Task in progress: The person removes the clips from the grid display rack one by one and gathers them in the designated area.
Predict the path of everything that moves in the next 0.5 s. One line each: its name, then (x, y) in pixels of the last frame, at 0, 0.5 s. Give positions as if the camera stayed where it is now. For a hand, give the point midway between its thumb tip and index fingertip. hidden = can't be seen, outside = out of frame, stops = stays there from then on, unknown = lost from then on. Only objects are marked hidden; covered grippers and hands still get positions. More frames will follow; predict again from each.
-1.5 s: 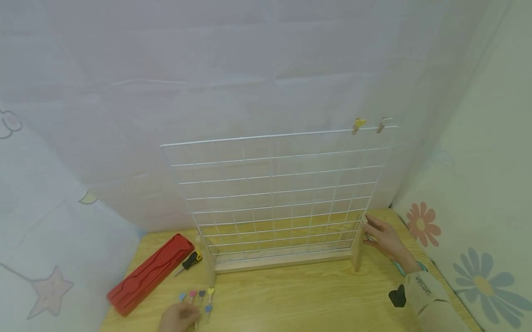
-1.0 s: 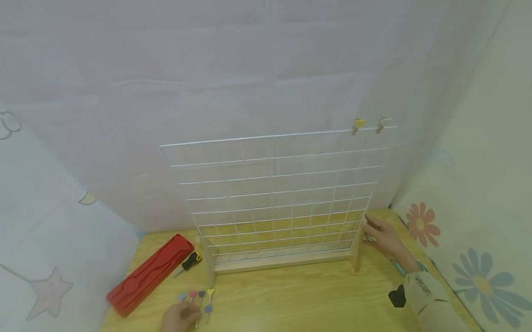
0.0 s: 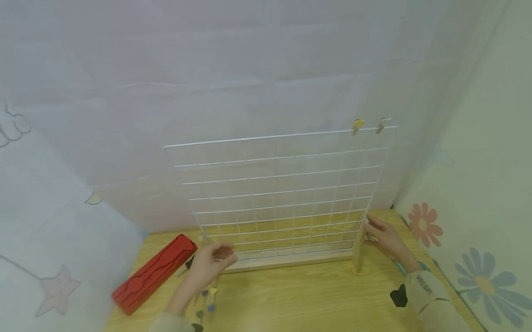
left hand: (230, 253) (283, 200)

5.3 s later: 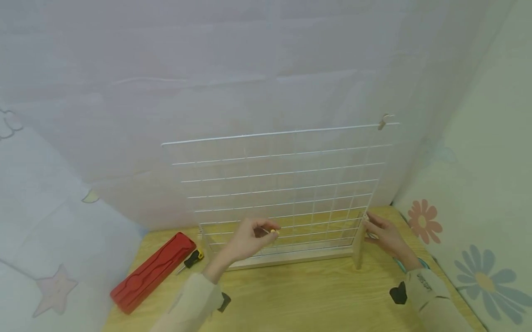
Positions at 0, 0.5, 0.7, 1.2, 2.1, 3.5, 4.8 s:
yellow heart clip: (272, 231) (244, 262) (233, 273) (195, 297) (190, 314) (191, 313) hidden
left hand: (272, 233) (245, 264) (232, 272) (191, 295) (185, 309) (229, 257) (340, 154)

